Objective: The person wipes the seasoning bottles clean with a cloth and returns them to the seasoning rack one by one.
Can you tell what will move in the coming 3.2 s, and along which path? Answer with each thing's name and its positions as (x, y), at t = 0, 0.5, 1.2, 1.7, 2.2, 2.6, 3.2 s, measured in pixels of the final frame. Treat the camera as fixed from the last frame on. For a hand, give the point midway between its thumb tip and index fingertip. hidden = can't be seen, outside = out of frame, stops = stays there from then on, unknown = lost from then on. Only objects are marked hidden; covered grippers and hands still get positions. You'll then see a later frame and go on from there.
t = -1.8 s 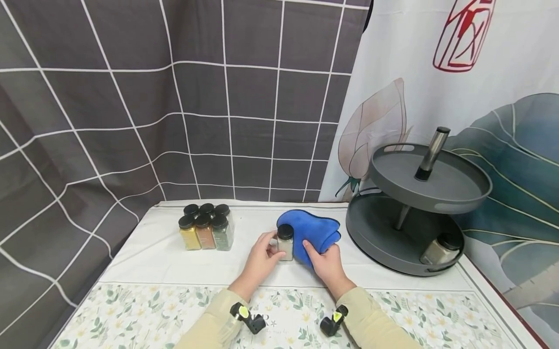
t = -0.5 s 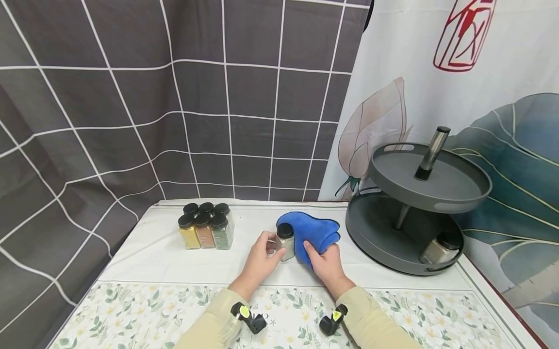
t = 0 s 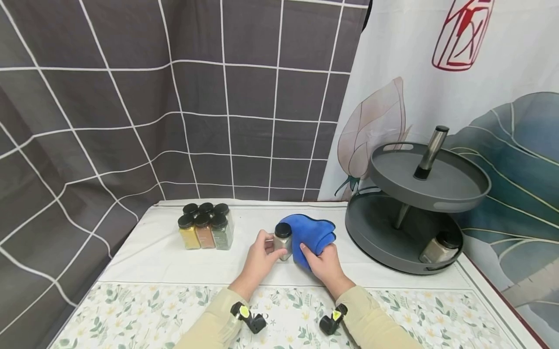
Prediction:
white seasoning jar with black lid: (282, 241) (283, 240) (283, 240) (274, 234) (253, 186) stops
blue cloth: (309, 237) (308, 237) (306, 238) (305, 234) (318, 198) (311, 201) (323, 200)
left hand: (284, 246) (284, 241) (285, 241) (277, 233) (256, 185) (259, 187) (261, 191)
right hand: (310, 240) (308, 240) (307, 241) (309, 234) (315, 198) (308, 202) (317, 197)

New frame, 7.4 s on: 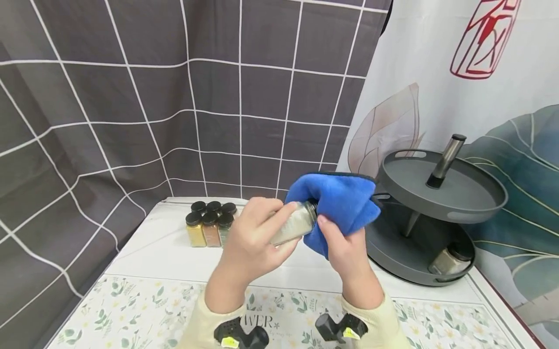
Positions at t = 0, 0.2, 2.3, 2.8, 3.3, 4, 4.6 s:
white seasoning jar with black lid: (294, 222) (290, 225) (272, 202) (270, 197) (279, 202) (295, 211) (304, 216)
blue cloth: (337, 206) (341, 209) (344, 194) (284, 243) (290, 252) stops
left hand: (300, 222) (301, 226) (278, 198) (271, 194) (282, 202) (299, 216) (304, 219)
right hand: (330, 211) (331, 214) (335, 200) (272, 253) unknown

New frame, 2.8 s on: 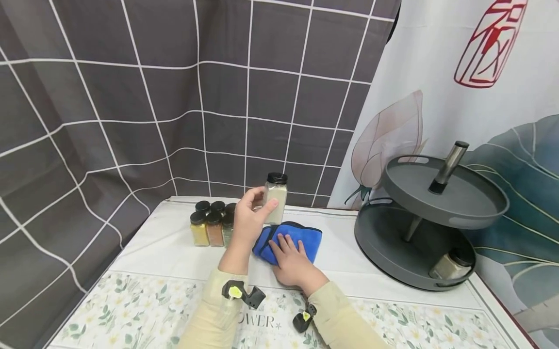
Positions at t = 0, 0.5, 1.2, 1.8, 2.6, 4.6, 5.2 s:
white seasoning jar with black lid: (275, 198) (284, 203) (299, 212) (308, 217) (414, 250) hidden (452, 264)
blue cloth: (290, 242) (298, 251) (298, 251) (298, 251) (298, 251) (298, 251) (289, 245)
left hand: (275, 195) (286, 203) (303, 217) (308, 221) (236, 262) (198, 232) (199, 231)

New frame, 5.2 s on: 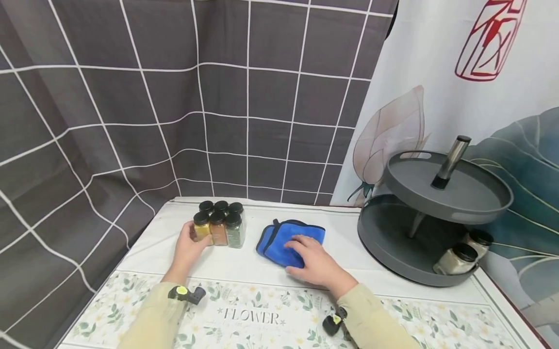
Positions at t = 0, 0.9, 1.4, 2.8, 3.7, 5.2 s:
blue cloth: (291, 242) (327, 221) (335, 226) (322, 236) (322, 232) (324, 232)
yellow seasoning jar with black lid: (203, 228) (218, 242) (288, 247) (299, 240) stops
left hand: (204, 230) (225, 244) (293, 250) (298, 241) stops
right hand: (288, 259) (339, 223) (348, 228) (323, 241) stops

